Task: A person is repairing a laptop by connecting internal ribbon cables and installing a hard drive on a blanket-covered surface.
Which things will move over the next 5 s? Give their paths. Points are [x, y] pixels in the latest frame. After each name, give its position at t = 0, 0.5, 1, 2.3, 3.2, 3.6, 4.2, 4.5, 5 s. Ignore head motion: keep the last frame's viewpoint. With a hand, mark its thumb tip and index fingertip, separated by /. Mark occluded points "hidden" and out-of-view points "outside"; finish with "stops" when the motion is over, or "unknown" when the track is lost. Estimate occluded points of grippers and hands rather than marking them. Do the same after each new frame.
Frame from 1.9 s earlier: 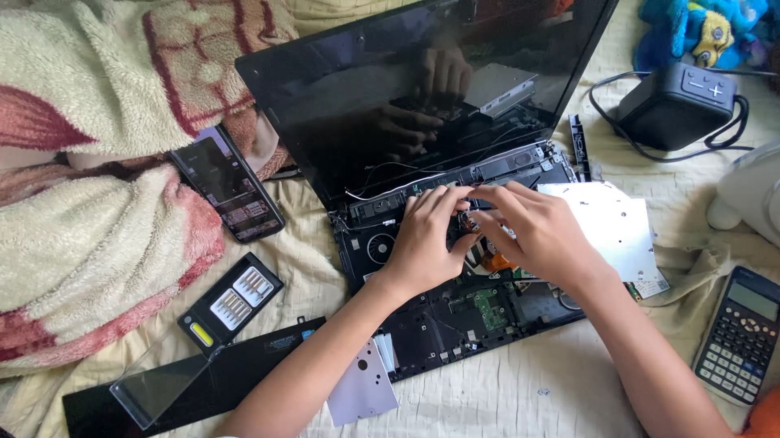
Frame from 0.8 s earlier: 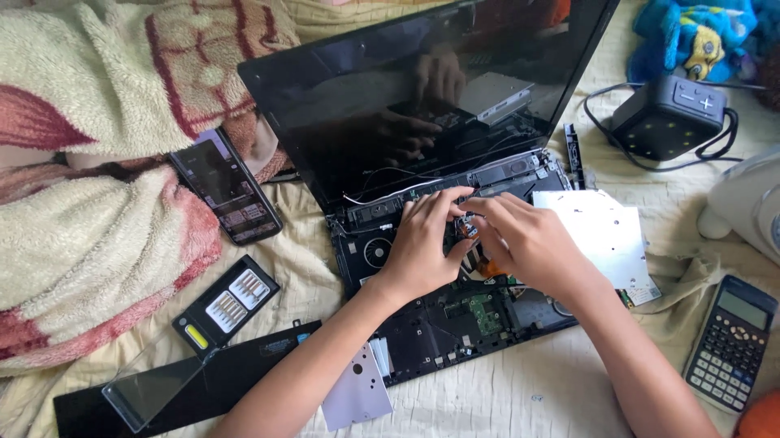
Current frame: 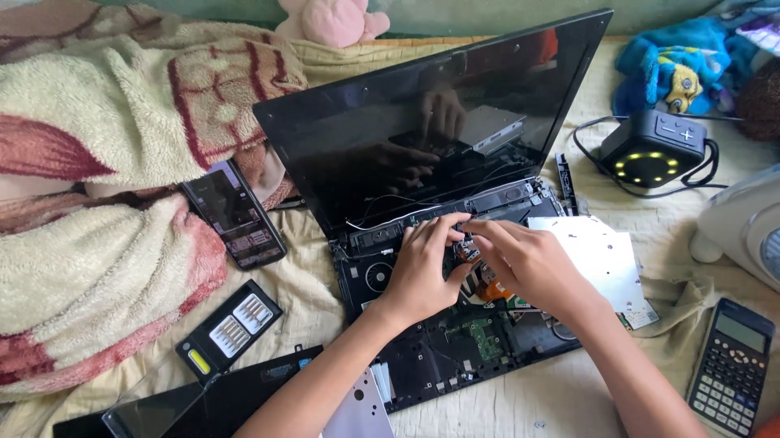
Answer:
slim silver precision screwdriver: hidden [477, 237] [484, 235] [496, 244] stops
left hand: [466, 268]/[468, 216] [465, 268]/[467, 216] [465, 268]/[468, 214] [467, 267]/[474, 232] [467, 269]/[474, 232] [466, 267]/[473, 229] [466, 268]/[466, 224] stops
right hand: [477, 240]/[463, 238] [479, 238]/[467, 235] [479, 239]/[465, 226] [475, 238]/[473, 224] stops

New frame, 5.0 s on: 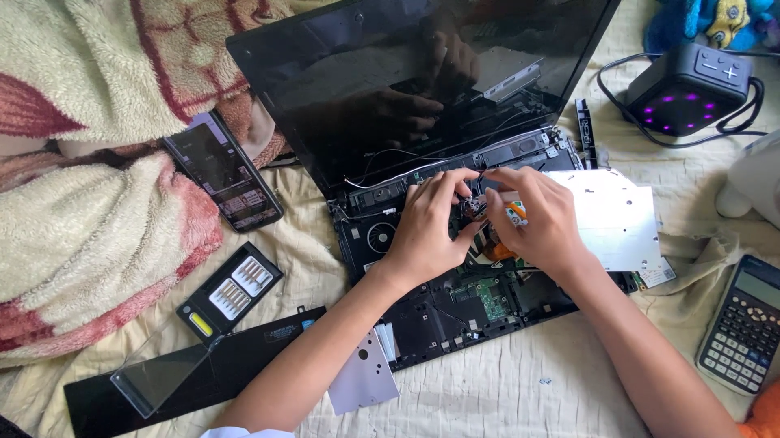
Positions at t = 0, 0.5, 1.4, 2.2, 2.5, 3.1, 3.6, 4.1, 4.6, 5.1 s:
slim silver precision screwdriver: [507, 197] [502, 196] [507, 196] [506, 196] [500, 198] [498, 200] [501, 201] [507, 197] [502, 200] [511, 214]
right hand: [489, 192]/[483, 173] [483, 191]/[482, 177] [493, 191]/[488, 170] [495, 192]/[486, 185] [490, 195]/[481, 180] [488, 199]/[476, 185] [488, 197]/[478, 183] [495, 194]/[489, 186] [487, 196]/[478, 184] [498, 201]/[485, 195]

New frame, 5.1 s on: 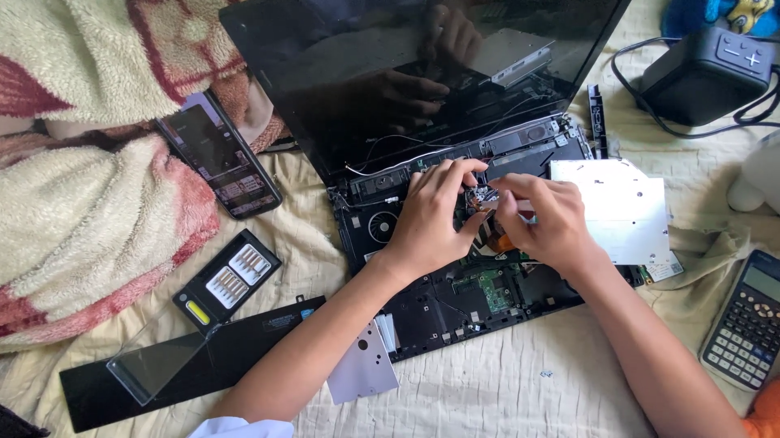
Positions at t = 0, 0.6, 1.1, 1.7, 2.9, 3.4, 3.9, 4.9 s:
slim silver precision screwdriver: [517, 204] [514, 202] [511, 204] [506, 207] [511, 183] [514, 186] stops
right hand: [503, 191]/[490, 185] [494, 189]/[487, 186] [491, 193]/[486, 186] [489, 196]/[484, 192] [496, 179]/[491, 162] [493, 181]/[492, 159] [495, 186]/[492, 160] [487, 190]/[483, 173]

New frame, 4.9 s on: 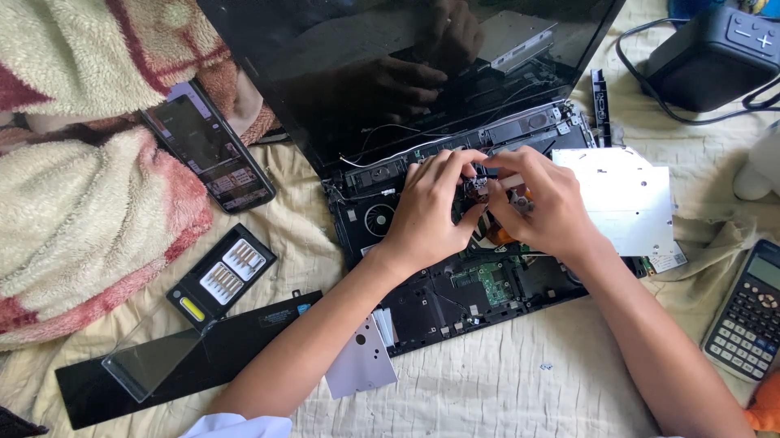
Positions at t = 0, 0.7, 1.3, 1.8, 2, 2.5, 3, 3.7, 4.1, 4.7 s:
slim silver precision screwdriver: [512, 181] [513, 181] [498, 206] [501, 209] [500, 210] [497, 202] hidden hidden hidden hidden
right hand: [487, 181]/[483, 163] [490, 179]/[487, 160] [488, 192]/[475, 186] [489, 192]/[477, 188] [489, 193]/[476, 188] [485, 193]/[475, 178] [484, 199]/[472, 189] [484, 193]/[472, 187] [480, 194]/[474, 179] [486, 195]/[474, 187]

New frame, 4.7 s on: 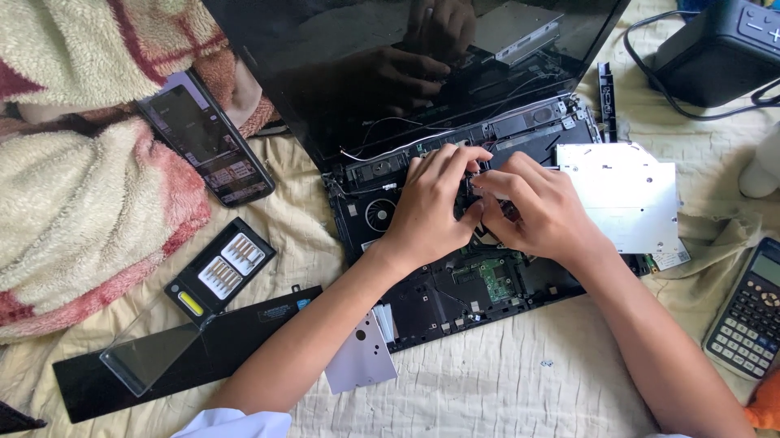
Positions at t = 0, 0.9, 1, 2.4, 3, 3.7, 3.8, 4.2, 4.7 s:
slim silver precision screwdriver: hidden hidden [499, 193] [497, 195] [507, 191] [509, 192] [510, 190] [512, 188] [517, 177]
right hand: [489, 190]/[477, 182] [483, 191]/[475, 179] [481, 189]/[478, 177] [485, 189]/[476, 182] [493, 180]/[482, 178] [491, 181]/[479, 174] [492, 181]/[480, 172] [492, 181]/[480, 167] [515, 163]/[509, 148]

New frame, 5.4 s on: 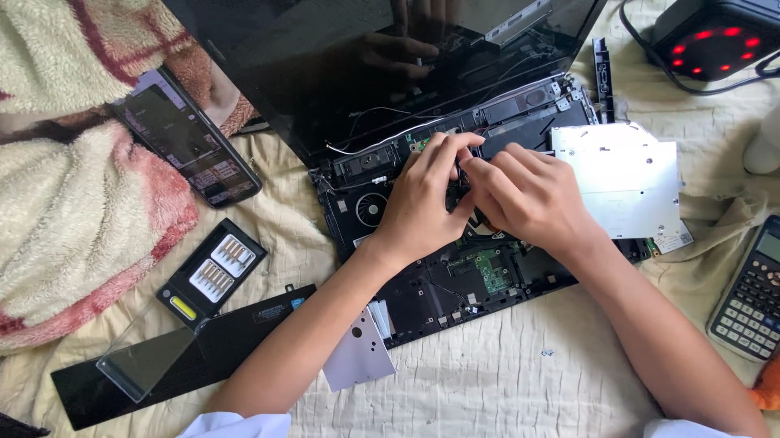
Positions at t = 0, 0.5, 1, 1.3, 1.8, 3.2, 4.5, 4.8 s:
slim silver precision screwdriver: hidden hidden hidden [491, 193] [486, 183] [488, 169] [504, 169] [503, 166]
right hand: [481, 171]/[470, 166] [477, 174]/[465, 162] [476, 177]/[462, 159] [471, 175]/[463, 155] [468, 175]/[464, 161] [477, 167]/[469, 152] [488, 165]/[477, 135] [483, 161]/[479, 138]

